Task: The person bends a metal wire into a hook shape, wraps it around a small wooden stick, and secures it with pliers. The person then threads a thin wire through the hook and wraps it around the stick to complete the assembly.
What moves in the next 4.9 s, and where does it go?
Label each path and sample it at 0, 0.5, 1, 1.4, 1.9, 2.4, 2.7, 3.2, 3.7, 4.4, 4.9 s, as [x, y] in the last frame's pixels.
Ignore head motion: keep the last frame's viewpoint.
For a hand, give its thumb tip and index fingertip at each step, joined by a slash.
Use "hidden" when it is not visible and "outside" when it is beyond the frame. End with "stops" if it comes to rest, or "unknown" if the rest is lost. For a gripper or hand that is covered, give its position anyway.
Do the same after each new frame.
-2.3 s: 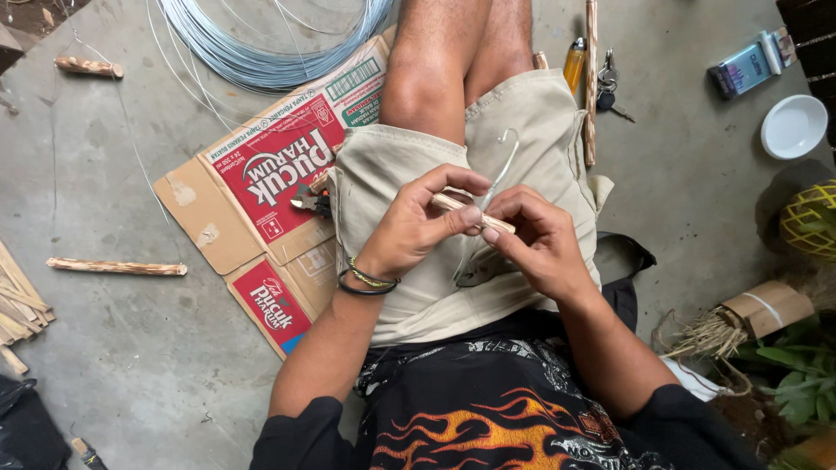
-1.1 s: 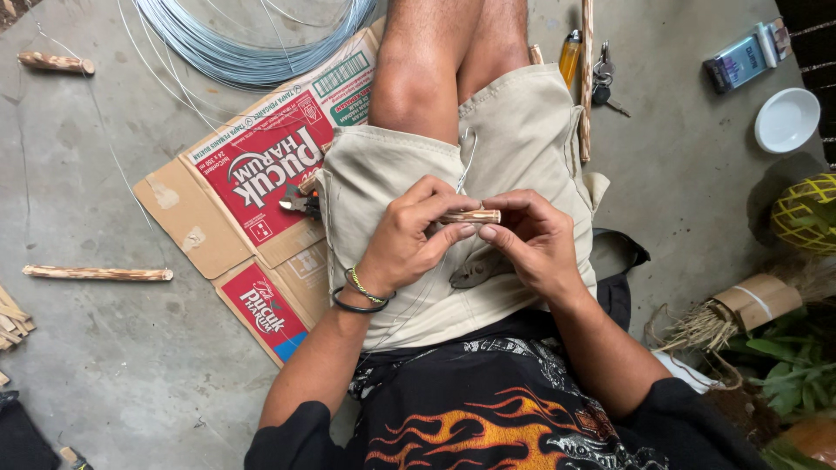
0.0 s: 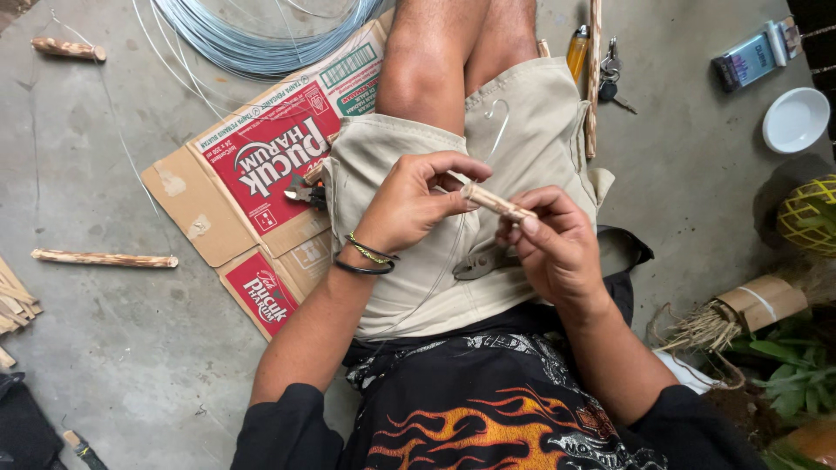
short wooden stick: [496, 204] [454, 241] [468, 232] [495, 214] [486, 225] [473, 217] [472, 216] [473, 213] [476, 212] [485, 219] [486, 225]
metal wire hook with thin wire tails: [500, 128] [488, 117] [486, 101] [497, 110] [486, 125] [490, 122] [490, 121] [503, 118] [520, 125] [546, 129] [570, 138]
left hand: [476, 205]/[488, 175] [462, 203]/[489, 164] [463, 196]/[484, 145] [466, 212]/[496, 143] [452, 235]/[487, 162] [441, 223]/[465, 171] [439, 228]/[463, 172] [443, 230]/[451, 180] [439, 220]/[441, 184] [445, 230]/[429, 196] [446, 228]/[419, 206]
right hand: [527, 221]/[522, 207] [484, 247]/[474, 234] [501, 237]/[500, 220] [519, 225]/[526, 203] [510, 233]/[516, 209] [494, 228]/[493, 208] [493, 228]/[493, 205] [499, 224]/[501, 204] [501, 225]/[506, 206] [517, 229]/[523, 211] [516, 239]/[523, 223]

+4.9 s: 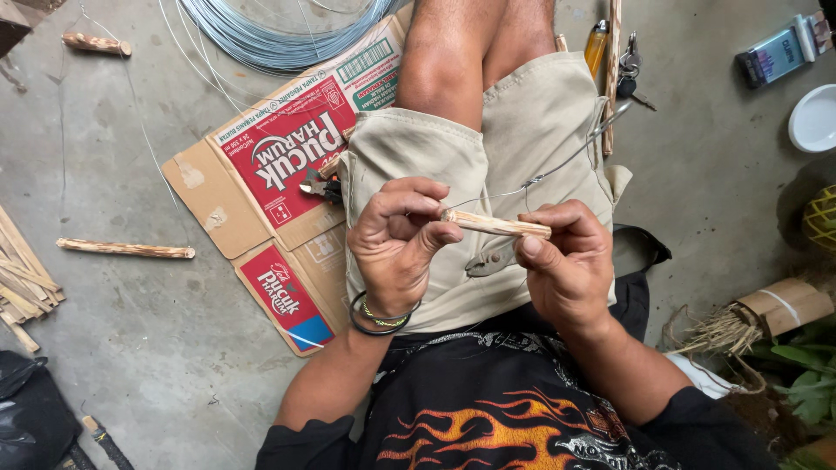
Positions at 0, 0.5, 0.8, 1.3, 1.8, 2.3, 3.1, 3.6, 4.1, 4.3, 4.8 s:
short wooden stick: [498, 226] [496, 235] [494, 228] [485, 211] [480, 225] [483, 229] [477, 230] [466, 232] stops
metal wire hook with thin wire tails: [588, 138] [596, 156] [584, 144] [533, 93] [519, 96] [506, 111] [459, 145] [465, 152] [471, 160] [467, 154] [465, 154]
left hand: [457, 229]/[429, 206] [464, 245]/[437, 231] [465, 244]/[431, 226] [447, 224]/[414, 218] [454, 241]/[461, 177] [499, 225]/[505, 191] [477, 211]/[479, 215] [475, 206]/[482, 215] [475, 204]/[490, 220] [481, 217]/[491, 220] [493, 235]/[486, 229]
right hand: [529, 240]/[536, 224] [526, 251]/[529, 231] [523, 247]/[532, 225] [515, 224]/[531, 196] [521, 218]/[524, 195] [527, 221]/[512, 207] [520, 231]/[508, 213] [511, 233]/[506, 219] [524, 238]/[506, 224] [514, 234]/[506, 222] [518, 231]/[515, 220]

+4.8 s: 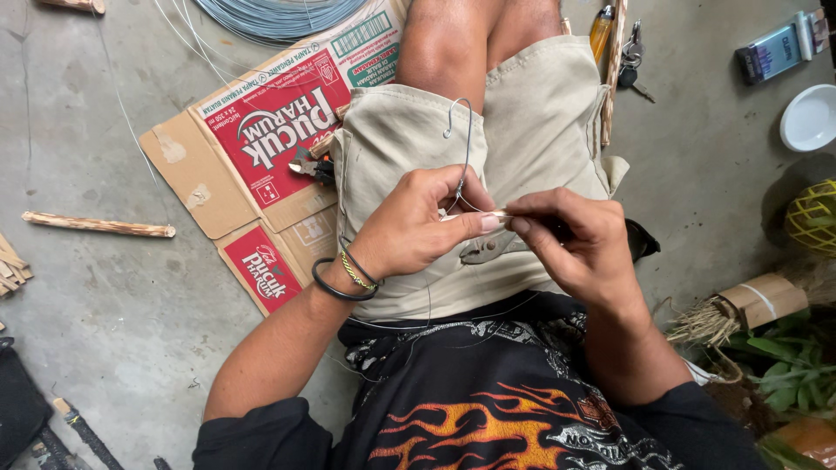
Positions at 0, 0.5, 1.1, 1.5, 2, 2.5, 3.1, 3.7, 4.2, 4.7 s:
short wooden stick: [468, 218] [470, 223] [475, 228] [480, 224] [474, 233] [473, 236] [473, 234] [476, 243] [478, 251] [481, 263]
metal wire hook with thin wire tails: [468, 137] [461, 143] [465, 141] [467, 139] [471, 149] [464, 165] [463, 167] [466, 179] [482, 188] [489, 193]
left hand: [494, 221]/[487, 215] [490, 227]/[484, 227] [484, 209]/[478, 210] [482, 216]/[476, 206] [491, 227]/[481, 228] [490, 238]/[488, 239] [501, 238]/[492, 232] [501, 247]/[495, 236] [503, 257]/[496, 250] [506, 275]/[504, 263]
right hand: [518, 218]/[516, 206] [522, 220]/[523, 214] [511, 232]/[507, 212] [502, 235]/[512, 217] [498, 244]/[508, 227] [501, 251]/[509, 234] [533, 236]/[536, 233] [538, 240]/[540, 237] [534, 247]/[534, 241] [541, 274]/[531, 264]

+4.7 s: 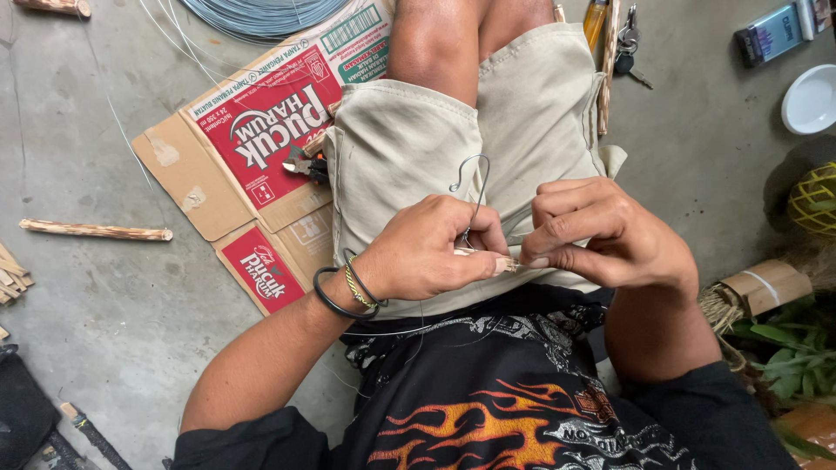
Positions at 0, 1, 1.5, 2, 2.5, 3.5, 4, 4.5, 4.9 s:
short wooden stick: [475, 257] [471, 252] [474, 256] [472, 264] [475, 264] [456, 211] [452, 206] [460, 222] [463, 238]
metal wire hook with thin wire tails: [482, 185] [486, 178] [496, 181] [495, 185] [492, 185] [433, 154] [441, 159] [466, 173] [473, 187]
left hand: [501, 269]/[498, 257] [493, 260]/[487, 252] [491, 265]/[483, 256] [501, 281]/[485, 272] [502, 279]/[486, 265] [477, 211]/[484, 200] [478, 204]/[480, 195] [482, 220]/[467, 213] [480, 240]/[470, 227]
right hand: [536, 268]/[525, 258] [522, 269]/[519, 260] [522, 270]/[512, 260] [524, 267]/[523, 263] [520, 256]/[531, 241] [495, 227]/[495, 218] [490, 242]/[497, 232] [511, 240]/[513, 234] [511, 236]/[514, 225]

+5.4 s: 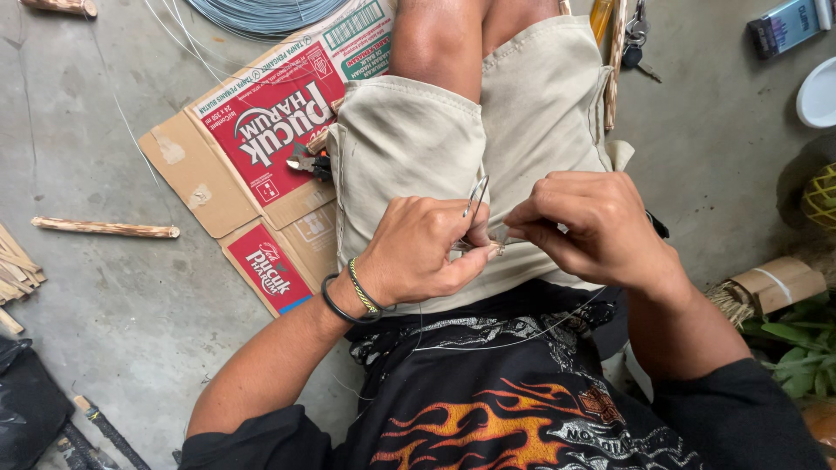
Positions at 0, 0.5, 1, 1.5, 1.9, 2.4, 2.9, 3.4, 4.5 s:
short wooden stick: [466, 245] [471, 253] [464, 237] [469, 245] [458, 228] [445, 221] [446, 219] [443, 213] [452, 202]
metal wire hook with thin wire tails: [479, 197] [470, 206] [433, 187] [457, 199] [403, 180] [396, 167] [397, 163] [395, 160] [419, 148]
left hand: [490, 252]/[471, 243] [495, 257]/[472, 248] [484, 242]/[465, 239] [492, 251]/[471, 245] [474, 229]/[456, 229] [466, 220]/[448, 218] [466, 217]/[449, 216] [463, 209]/[445, 211] [472, 202]/[455, 197]
right hand: [515, 234]/[520, 223] [514, 230]/[514, 223] [500, 228]/[498, 222] [494, 226]/[490, 218] [489, 219]/[485, 210] [486, 221]/[483, 215] [486, 218]/[484, 212] [484, 221]/[480, 210] [502, 216]/[486, 206]

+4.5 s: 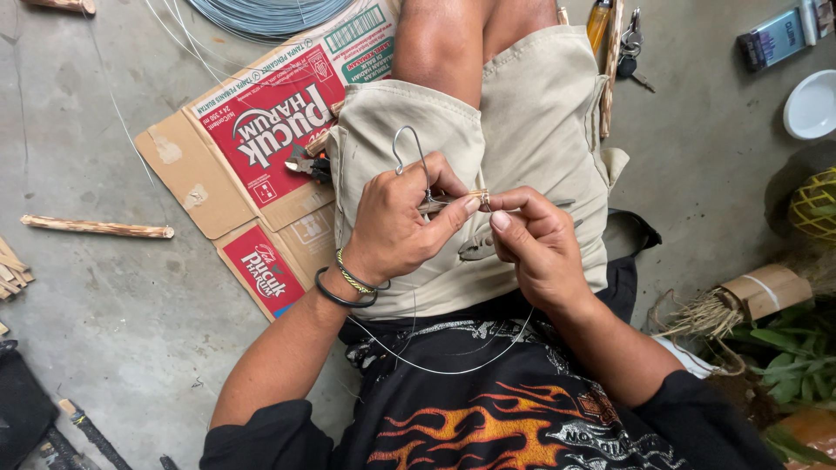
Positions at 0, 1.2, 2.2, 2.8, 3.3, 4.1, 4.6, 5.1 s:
short wooden stick: [452, 202] [454, 207] [460, 225] [465, 211] [448, 192] [451, 188] [471, 194] [467, 215]
metal wire hook with thin wire tails: [421, 149] [426, 145] [438, 150] [428, 155] [386, 130] [397, 139] [421, 133] [459, 155]
left hand: [473, 202]/[456, 197] [473, 210]/[473, 196] [488, 230]/[483, 211] [477, 223]/[501, 195] [460, 204]/[487, 171] [468, 197]/[479, 152] [462, 199]/[443, 183] [474, 244]/[479, 186]
right hand: [502, 217]/[486, 208] [497, 212]/[489, 206] [497, 213]/[492, 208] [512, 199]/[527, 168] [538, 147]/[548, 101] [489, 191]/[484, 154] [494, 195]/[495, 170] [503, 202]/[500, 178]

